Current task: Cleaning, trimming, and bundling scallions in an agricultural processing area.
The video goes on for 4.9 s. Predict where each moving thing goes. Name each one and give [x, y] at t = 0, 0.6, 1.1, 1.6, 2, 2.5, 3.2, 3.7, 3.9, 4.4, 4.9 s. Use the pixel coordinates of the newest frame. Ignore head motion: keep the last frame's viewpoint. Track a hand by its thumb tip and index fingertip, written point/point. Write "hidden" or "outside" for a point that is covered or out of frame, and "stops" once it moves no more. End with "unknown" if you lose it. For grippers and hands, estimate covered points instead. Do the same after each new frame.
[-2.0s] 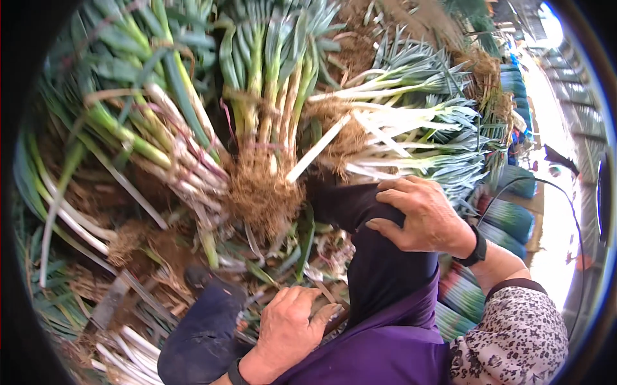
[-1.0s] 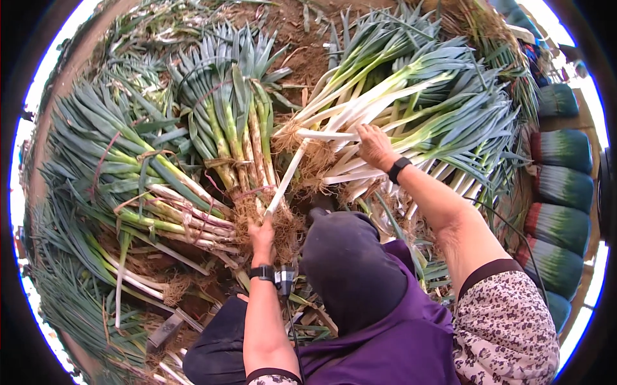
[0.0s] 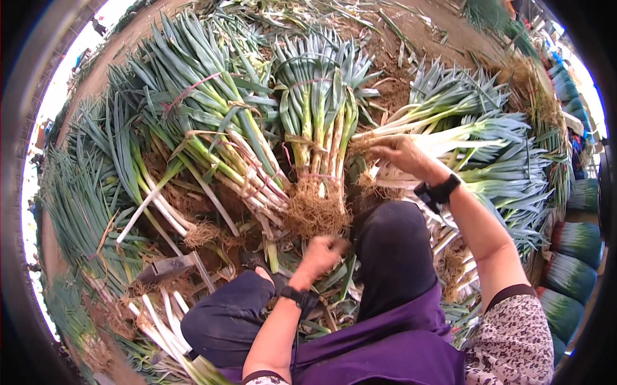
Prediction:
tied bundle of unpeeled scallions: [318, 130] [307, 129] [308, 128] [288, 136] [160, 127] [168, 155] [172, 171] stops
long-bladed knife: hidden hidden hidden hidden hidden hidden hidden [227, 334] [227, 334] [227, 334] [258, 281]
pink plastic tie: [320, 178] [326, 185] [327, 186] [293, 190] [262, 194] [223, 199] hidden hidden hidden hidden hidden
long pink plastic tie: [308, 82] [314, 88] [312, 96] [309, 111] [154, 60] [142, 116] [142, 138] stops
left hand: [345, 243]/[344, 243] [329, 209]/[300, 198] [328, 212]/[306, 199] [340, 242]/[315, 232] [264, 208]/[242, 203] [240, 209]/[215, 213] [234, 287]/[195, 283] [258, 361]/[250, 357] [260, 371]/[263, 369] [288, 368]/[281, 369] [294, 305]/[291, 308]
right hand: [373, 149]/[370, 149] [317, 99]/[321, 90] [313, 100]/[322, 100] [289, 103]/[305, 107] [134, 80]/[132, 60] [222, 184]/[198, 160] [358, 239]/[362, 189] [417, 259]/[432, 262] [413, 269]/[419, 266] [377, 262]/[373, 255] [390, 260]/[387, 254]

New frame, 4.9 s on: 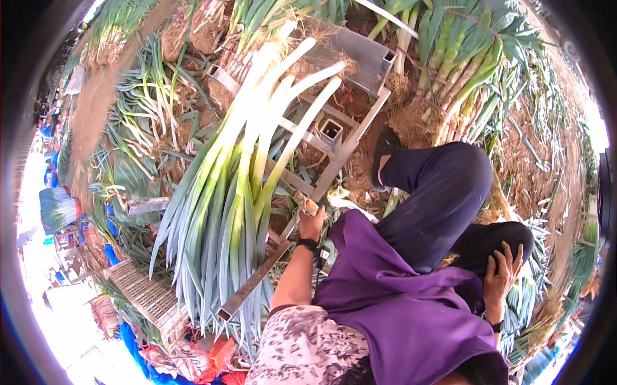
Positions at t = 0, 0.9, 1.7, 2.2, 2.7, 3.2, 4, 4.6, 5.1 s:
long-bladed knife: [339, 160] [362, 230] [497, 179] [448, 166] [424, 138] [474, 117] [466, 75] [503, 121] [492, 109]
left hand: [322, 207]/[308, 206] [271, 267]/[288, 277] [491, 322]/[482, 311] [390, 43]/[397, 51] [437, 44]/[438, 56] [440, 50]/[442, 60] [474, 83]/[468, 94] [481, 103]/[470, 109] [481, 142]/[466, 131]
right hand: [496, 259]/[499, 254] [501, 189]/[500, 177] [499, 251]/[494, 250] [448, 217]/[445, 228] [417, 177]/[419, 178] [476, 180]/[472, 192] [460, 110]/[456, 118] [502, 175]/[494, 184] [487, 136]/[483, 137]

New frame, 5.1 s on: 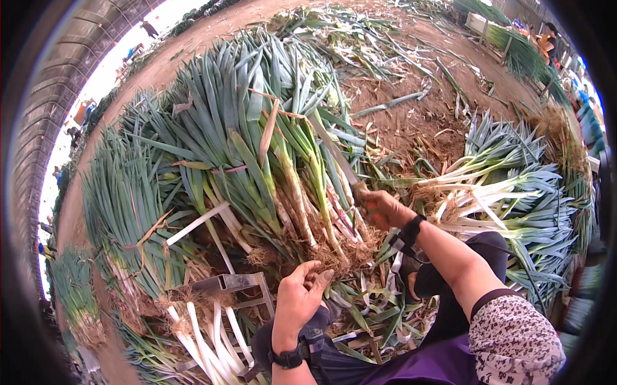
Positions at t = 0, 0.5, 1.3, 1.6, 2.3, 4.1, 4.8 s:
long-bladed knife: [342, 164] [344, 147] [394, 282] [383, 261] [442, 203] outside outside
left hand: [331, 274]/[320, 268] [328, 282]/[310, 272] [327, 277]/[306, 266] [320, 277]/[299, 267] [321, 276]/[301, 264] outside outside
right hand: [361, 197]/[360, 201] [353, 164]/[358, 171] [402, 313]/[405, 310] [398, 302]/[401, 298] [447, 244]/[447, 245] [364, 270]/[364, 270] [373, 268]/[373, 269]

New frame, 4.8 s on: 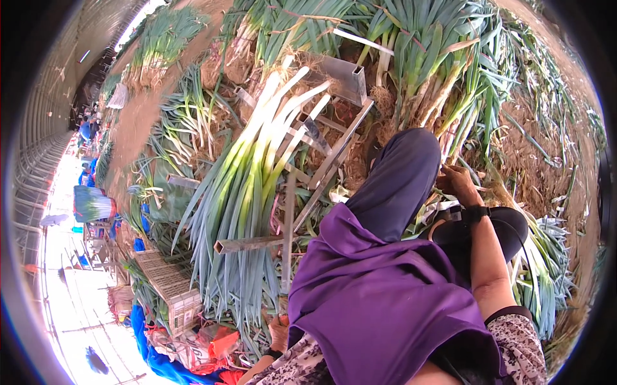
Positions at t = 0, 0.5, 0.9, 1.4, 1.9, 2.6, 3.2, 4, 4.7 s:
long-bladed knife: [287, 241] [307, 204] hidden hidden hidden hidden hidden hidden hidden
pink plastic tie: hidden hidden hidden hidden [444, 154] [430, 152] [458, 159] [420, 87] [442, 105]
pink plastic tie: hidden hidden hidden hidden hidden [453, 194] [480, 135] [418, 127] [416, 131]
long pink plastic tie: [435, 38] [435, 38] [435, 38] [435, 38] [435, 38] hidden hidden hidden [468, 121]
left hand: [292, 317]/[285, 320] [289, 270]/[289, 274] [274, 226]/[280, 230] [405, 103]/[405, 103] [442, 153]/[448, 151] [455, 169]/[450, 168] [464, 164]/[461, 173] [442, 95]/[446, 108] [464, 133]/[462, 147]
right hand: [444, 165]/[440, 171] [452, 175]/[448, 181] [436, 171]/[436, 181] [443, 139]/[444, 147] [451, 150]/[454, 161] [443, 164]/[445, 166] [436, 57]/[439, 70] outside/[425, 2] [483, 85]/[485, 102]

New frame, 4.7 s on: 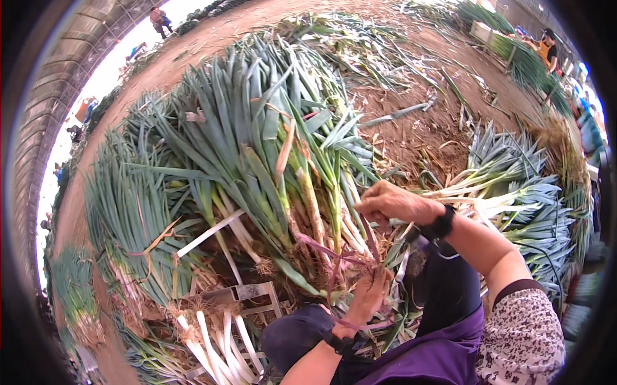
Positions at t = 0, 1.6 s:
pink plastic tie: [337, 258] [317, 244]
pink plastic tie: [342, 318] [320, 303]
long pink plastic tie: [369, 236] [333, 246]
left hand: [379, 266]/[388, 278] [358, 250]/[368, 260]
right hand: [359, 204]/[375, 221] outside/[315, 4]

